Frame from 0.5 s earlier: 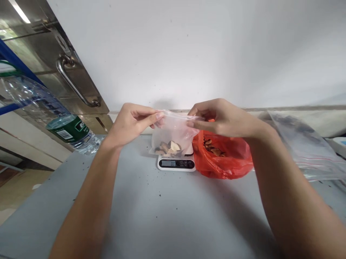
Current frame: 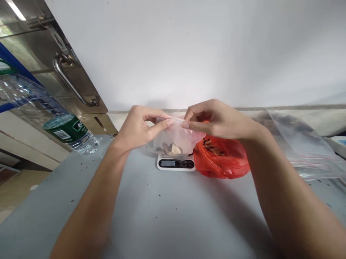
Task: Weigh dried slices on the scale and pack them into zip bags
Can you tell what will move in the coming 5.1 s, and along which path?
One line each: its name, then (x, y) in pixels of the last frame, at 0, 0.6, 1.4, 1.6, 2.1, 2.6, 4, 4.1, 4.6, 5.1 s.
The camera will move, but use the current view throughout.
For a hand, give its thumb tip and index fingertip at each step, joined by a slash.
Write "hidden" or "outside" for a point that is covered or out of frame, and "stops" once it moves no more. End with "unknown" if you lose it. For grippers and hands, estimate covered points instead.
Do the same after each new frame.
clear zip bag of dried slices: (174, 138) (183, 138) (174, 135) (164, 134) (169, 136) (191, 120) (292, 131) stops
left hand: (173, 121)/(174, 127) (173, 120)/(175, 124) (164, 116)/(162, 123) (160, 114)/(157, 121) (167, 116)/(168, 120) (186, 134)/(182, 126) (199, 150)/(197, 161) (186, 152)/(185, 164) (173, 160)/(178, 166) (203, 183)/(202, 182)
right hand: (182, 127)/(199, 132) (186, 123)/(197, 128) (184, 123)/(195, 127) (186, 128)/(193, 132) (190, 132)/(204, 134) (202, 126)/(204, 127) (246, 136)/(250, 151) (241, 137)/(242, 150) (238, 154)/(226, 149) (245, 152)/(230, 147)

